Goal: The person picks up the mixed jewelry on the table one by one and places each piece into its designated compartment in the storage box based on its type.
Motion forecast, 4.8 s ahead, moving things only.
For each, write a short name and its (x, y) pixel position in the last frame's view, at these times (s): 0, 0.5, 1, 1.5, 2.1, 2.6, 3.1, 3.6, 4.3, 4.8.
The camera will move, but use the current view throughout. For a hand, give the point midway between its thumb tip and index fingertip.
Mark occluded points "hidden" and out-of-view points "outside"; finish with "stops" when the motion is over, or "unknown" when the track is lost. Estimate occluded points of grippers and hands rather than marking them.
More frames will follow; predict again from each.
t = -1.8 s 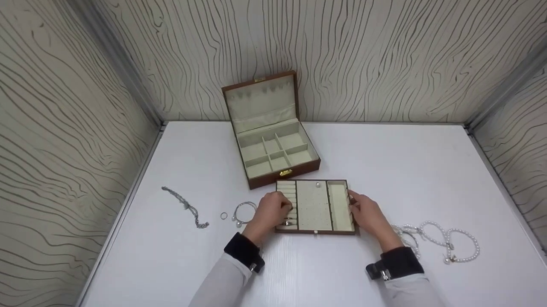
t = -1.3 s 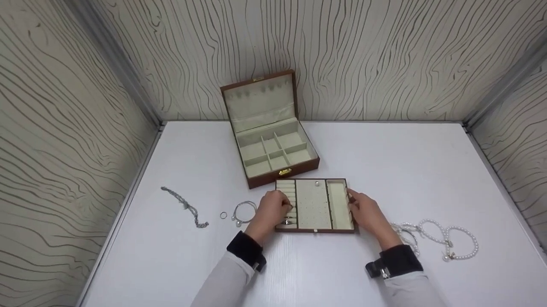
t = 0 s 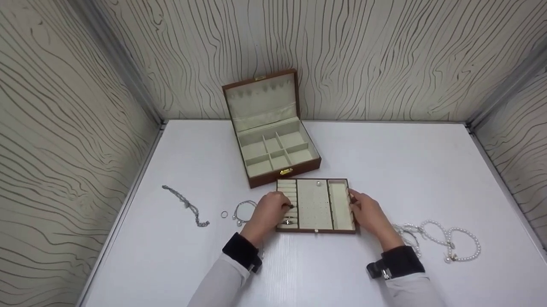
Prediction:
thin silver ring: (224, 214) (224, 214) (224, 214) (224, 213) (224, 213) (223, 211) (253, 199) (283, 192) (286, 195) (287, 196)
left hand: (295, 213) (291, 213) (245, 208) (231, 217) (232, 220) (232, 219) (261, 206) (289, 200) (291, 204) (293, 206)

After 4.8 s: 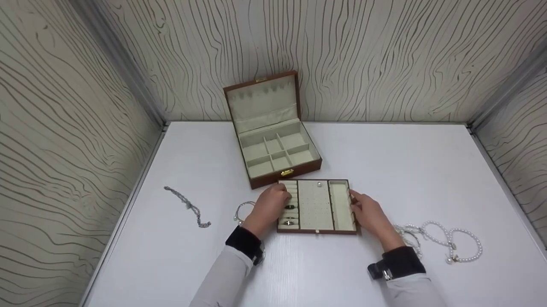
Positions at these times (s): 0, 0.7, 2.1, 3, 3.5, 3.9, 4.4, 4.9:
pearl stud earring: (450, 261) (450, 261) (450, 261) (418, 250) (414, 250) (408, 242) (389, 223) (389, 223)
pearl necklace: (452, 241) (452, 241) (450, 236) (406, 210) (402, 204) stops
white bead bracelet: (412, 241) (412, 241) (412, 241) (395, 247) (392, 246) (389, 244) (373, 224) (373, 225)
silver twisted bangle: (411, 239) (411, 239) (411, 239) (395, 241) (393, 241) (393, 240) (371, 218) (371, 219)
right hand: (358, 205) (365, 207) (463, 253) (417, 225) (417, 237) (410, 254) (400, 232) (397, 233)

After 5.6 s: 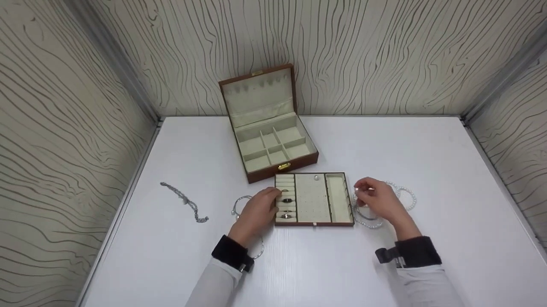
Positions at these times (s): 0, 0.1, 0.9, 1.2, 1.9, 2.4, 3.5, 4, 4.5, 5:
pearl stud earring: (356, 189) (349, 188) (325, 175) (323, 176) (320, 177) (321, 177) (322, 199) stops
jewelry insert tray: (313, 200) (313, 200) (313, 200) (313, 200) (313, 200) (313, 200) (313, 208) (312, 224) stops
left hand: (286, 207) (286, 208) (285, 209) (285, 209) (285, 210) (285, 210) (283, 223) (282, 239) stops
right hand: (362, 198) (355, 196) (332, 183) (330, 182) (327, 184) (331, 183) (353, 207) (354, 224) stops

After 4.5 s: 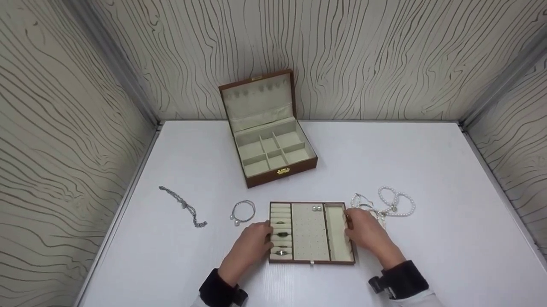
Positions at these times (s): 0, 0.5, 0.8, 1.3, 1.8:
left hand: (279, 249) (279, 246) (268, 207) (254, 181) (251, 178)
right hand: (353, 230) (351, 227) (339, 200) (320, 170) (320, 167)

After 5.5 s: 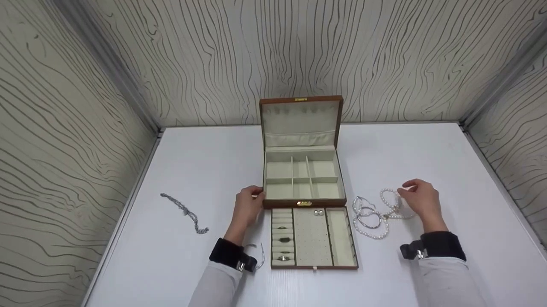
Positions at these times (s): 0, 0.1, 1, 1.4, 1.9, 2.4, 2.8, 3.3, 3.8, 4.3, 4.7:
pearl necklace: (395, 204) (395, 204) (398, 205) (398, 204) (398, 196) (394, 179) (368, 159) (334, 177) (329, 188) (326, 188) (322, 191)
right hand: (406, 195) (411, 198) (421, 211) (423, 206) (418, 188) (417, 162) (388, 146) (352, 165) (342, 186) (338, 186) (338, 196)

